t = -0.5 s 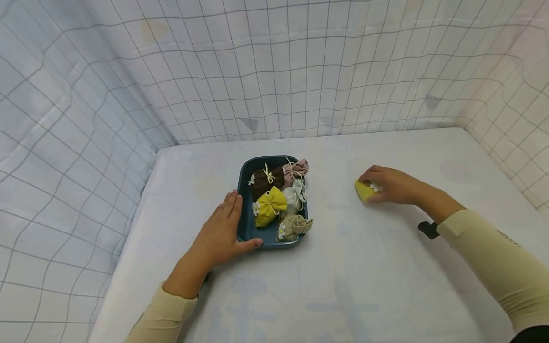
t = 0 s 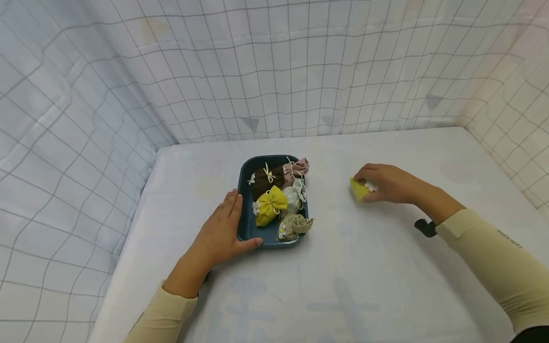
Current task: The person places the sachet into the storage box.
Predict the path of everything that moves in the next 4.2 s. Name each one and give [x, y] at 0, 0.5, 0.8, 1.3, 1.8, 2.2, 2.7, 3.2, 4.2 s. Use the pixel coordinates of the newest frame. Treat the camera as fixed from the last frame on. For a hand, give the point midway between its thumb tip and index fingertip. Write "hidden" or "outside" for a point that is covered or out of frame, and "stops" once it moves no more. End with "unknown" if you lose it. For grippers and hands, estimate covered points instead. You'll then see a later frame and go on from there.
yellow fabric sachet: [361, 189] [352, 184] [347, 180] [327, 185] [305, 192] [288, 204] [271, 221] [272, 232] [267, 230]
right hand: [350, 191] [340, 187] [335, 184] [316, 188] [294, 197] [276, 210] [259, 226] [255, 235] [253, 228]

